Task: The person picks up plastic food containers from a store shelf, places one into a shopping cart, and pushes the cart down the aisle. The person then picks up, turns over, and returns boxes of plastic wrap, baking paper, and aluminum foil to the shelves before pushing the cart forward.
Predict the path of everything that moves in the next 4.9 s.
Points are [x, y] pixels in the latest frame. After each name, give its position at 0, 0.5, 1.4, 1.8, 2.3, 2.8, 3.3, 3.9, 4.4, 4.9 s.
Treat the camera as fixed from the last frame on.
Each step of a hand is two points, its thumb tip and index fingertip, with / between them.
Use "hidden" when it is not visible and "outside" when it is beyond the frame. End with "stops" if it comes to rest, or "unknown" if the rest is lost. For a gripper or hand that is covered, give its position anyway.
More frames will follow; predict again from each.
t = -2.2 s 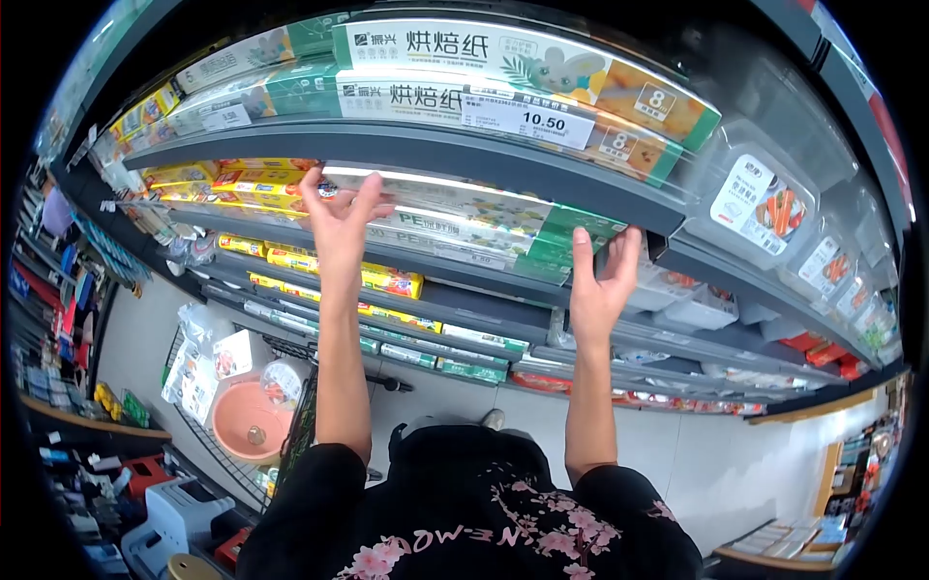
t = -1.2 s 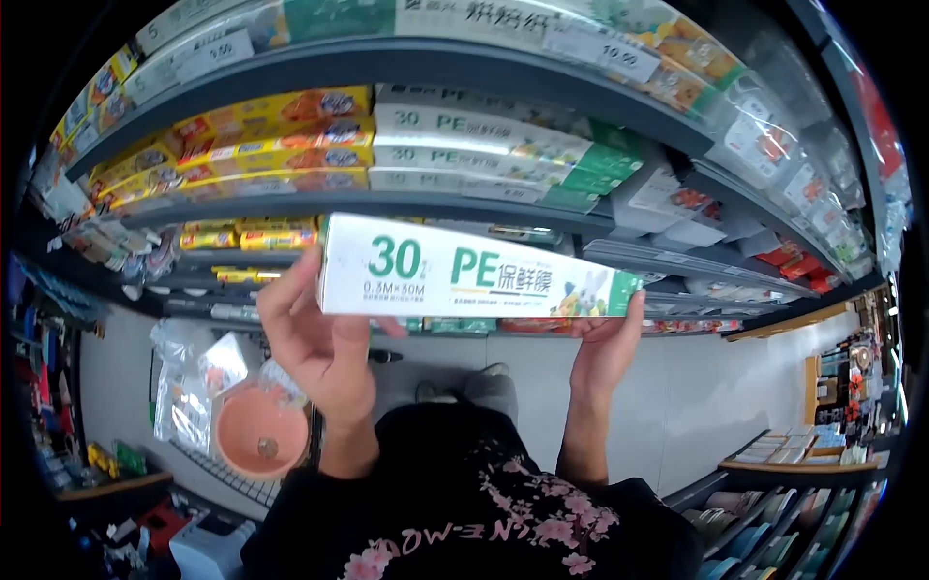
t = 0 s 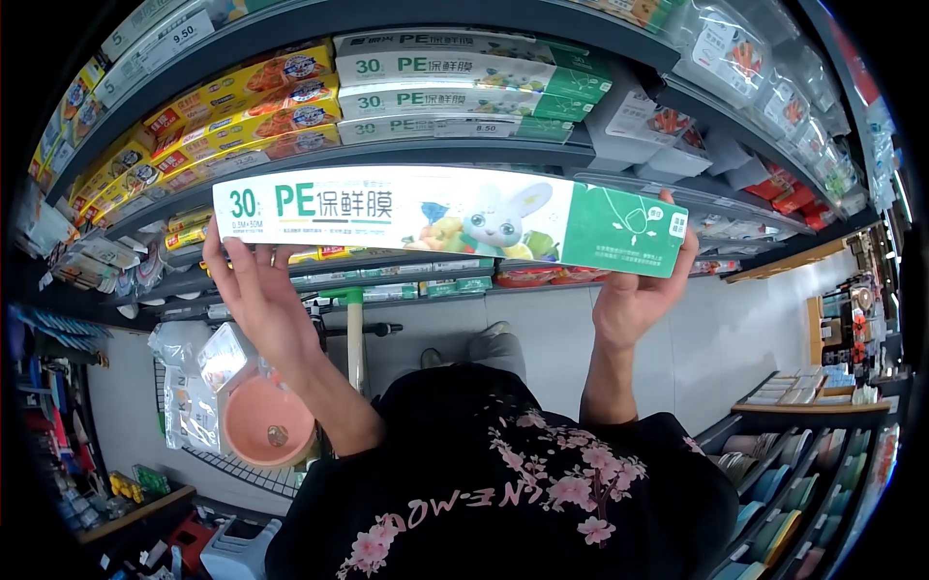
white and green PE plastic wrap box: [453, 212] [429, 235] [400, 270] [391, 275] [385, 268] [375, 259] [378, 248] [378, 255] [380, 266] [420, 204]
left hand: [232, 245]/[224, 213] [223, 258]/[212, 228] [200, 278]/[200, 255] [201, 273]/[207, 239] [202, 273]/[209, 240] [208, 262]/[210, 242] [213, 253]/[208, 241] [207, 262]/[199, 243] [202, 280]/[190, 251] [240, 239]/[232, 219]
right hand: [616, 272]/[667, 208] [568, 280]/[644, 202] [522, 326]/[599, 241] [485, 348]/[536, 248] [497, 330]/[539, 219] [523, 262]/[499, 231] [514, 248]/[503, 223] [513, 267]/[507, 234] [516, 307]/[531, 240] [610, 219]/[599, 169]

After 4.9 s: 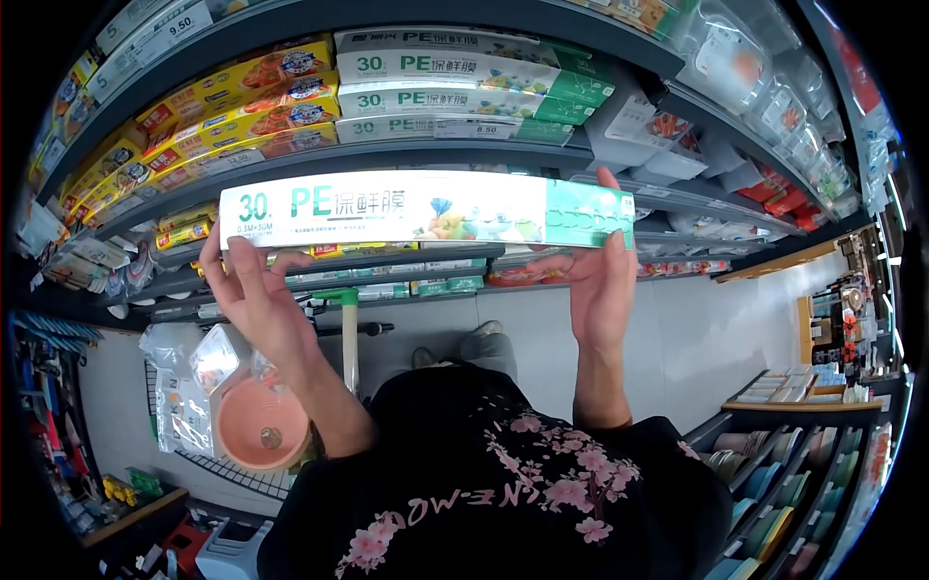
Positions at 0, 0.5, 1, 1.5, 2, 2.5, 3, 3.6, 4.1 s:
white and green PE plastic wrap box: [427, 209] [450, 181] [453, 179] [479, 86] [483, 51] [480, 44] [465, 41] [477, 41] [480, 39]
left hand: [237, 243]/[227, 221] [277, 215]/[257, 192] [305, 213]/[263, 189] [362, 123]/[315, 90] [385, 86]/[328, 44] [393, 74]/[326, 40] [408, 72]/[338, 42] [390, 76]/[336, 51] [380, 74]/[322, 46]
right hand: [617, 227]/[604, 175] [640, 200]/[649, 161] [603, 180]/[617, 169] [594, 110]/[641, 95] [594, 68]/[634, 63] [597, 69]/[638, 65] [573, 63]/[611, 56] [564, 76]/[618, 64] [650, 128]/[669, 107]

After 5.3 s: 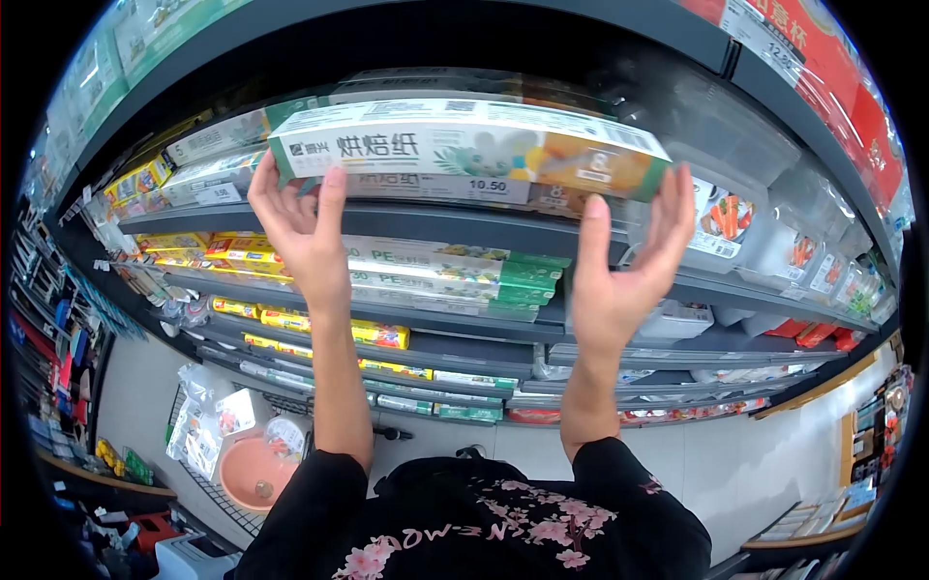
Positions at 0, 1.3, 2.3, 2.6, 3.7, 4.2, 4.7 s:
white and orange baking paper box: [472, 149] [361, 351] [411, 345] [411, 345] [427, 367] [428, 361] [434, 361]
left hand: [341, 170]/[286, 151] [212, 351]/[201, 314] [215, 393]/[251, 335] [227, 393]/[237, 337] [268, 361]/[282, 355] [264, 364]/[277, 340] [286, 379]/[262, 356]
right hand: [597, 202]/[681, 166] [575, 467]/[618, 426] [608, 374]/[600, 336] [597, 370]/[585, 338] [583, 391]/[584, 367] [576, 409]/[581, 380] [585, 394]/[606, 371]

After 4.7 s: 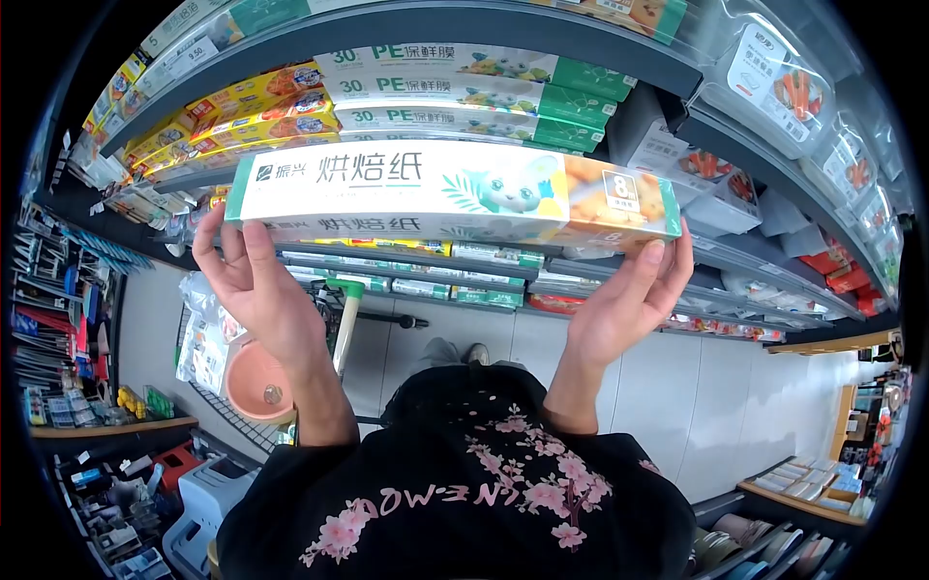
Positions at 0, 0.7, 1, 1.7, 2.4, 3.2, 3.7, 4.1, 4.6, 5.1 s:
white and orange baking paper box: [457, 193] [387, 217] [405, 205] [432, 194] outside outside outside outside outside outside
left hand: [251, 228]/[224, 205] [209, 290]/[182, 278] [226, 279]/[192, 250] [259, 250]/[210, 219] [253, 19]/[201, 8] outside outside outside outside outside
right hand: [660, 248]/[682, 225] [647, 228]/[661, 200] [642, 231]/[673, 207] [667, 249]/[685, 226] [718, 31]/[779, 38] outside outside outside outside outside

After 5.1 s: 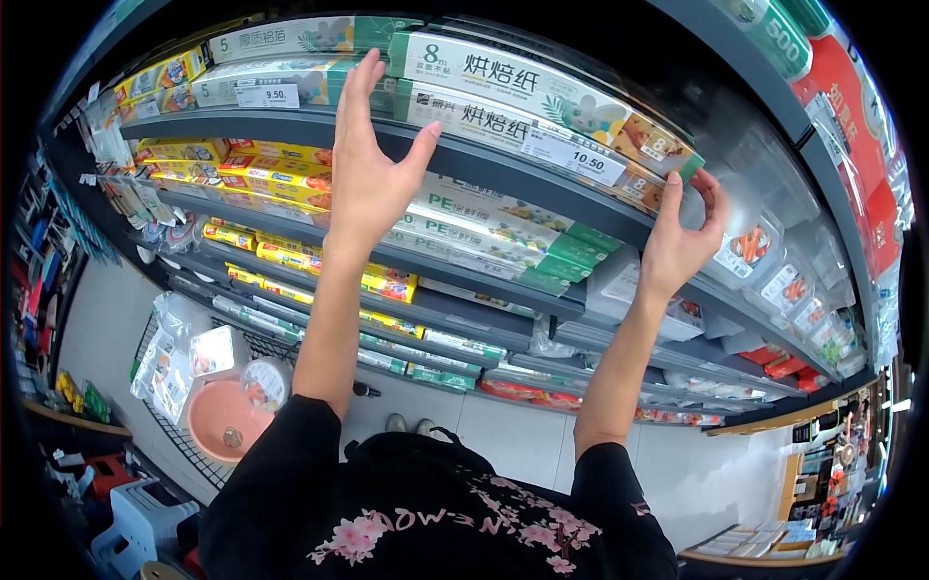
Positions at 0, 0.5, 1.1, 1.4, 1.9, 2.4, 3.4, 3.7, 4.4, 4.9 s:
left hand: [440, 124]/[381, 56] [469, 112]/[400, 54] [436, 76]/[396, 67] [426, 87]/[398, 64] [495, 141]/[486, 89] [489, 209]/[489, 158] [395, 455]/[348, 338] unknown
right hand: [680, 174]/[700, 175] [701, 176]/[707, 173] [701, 173]/[713, 177] [681, 171]/[707, 173] [635, 184]/[673, 159] [622, 248]/[624, 220] [391, 439]/[362, 335] [374, 458]/[342, 348] [425, 448]/[441, 334] [467, 437]/[474, 320]

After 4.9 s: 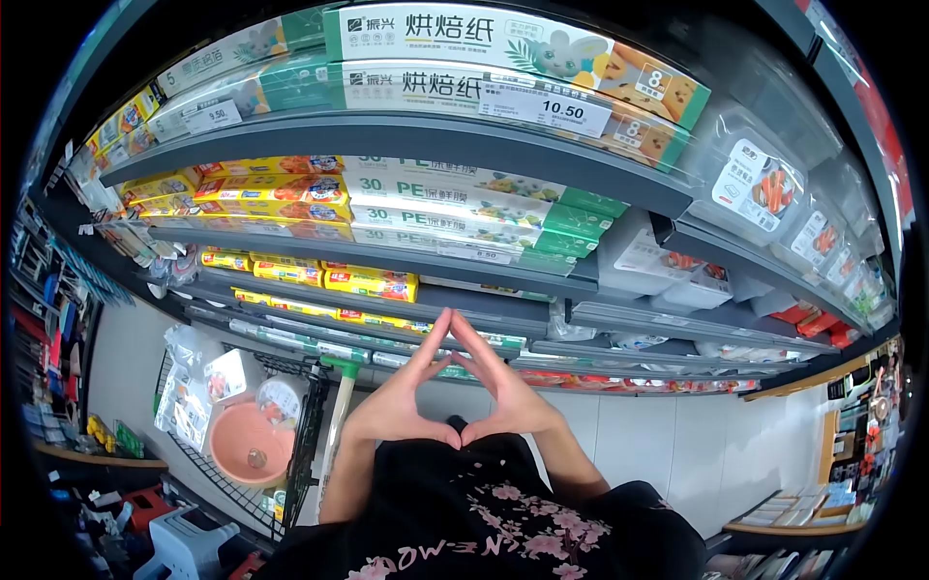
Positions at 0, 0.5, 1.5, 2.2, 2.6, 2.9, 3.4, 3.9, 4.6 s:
left hand: [461, 457]/[448, 313] [478, 442]/[466, 319] unknown

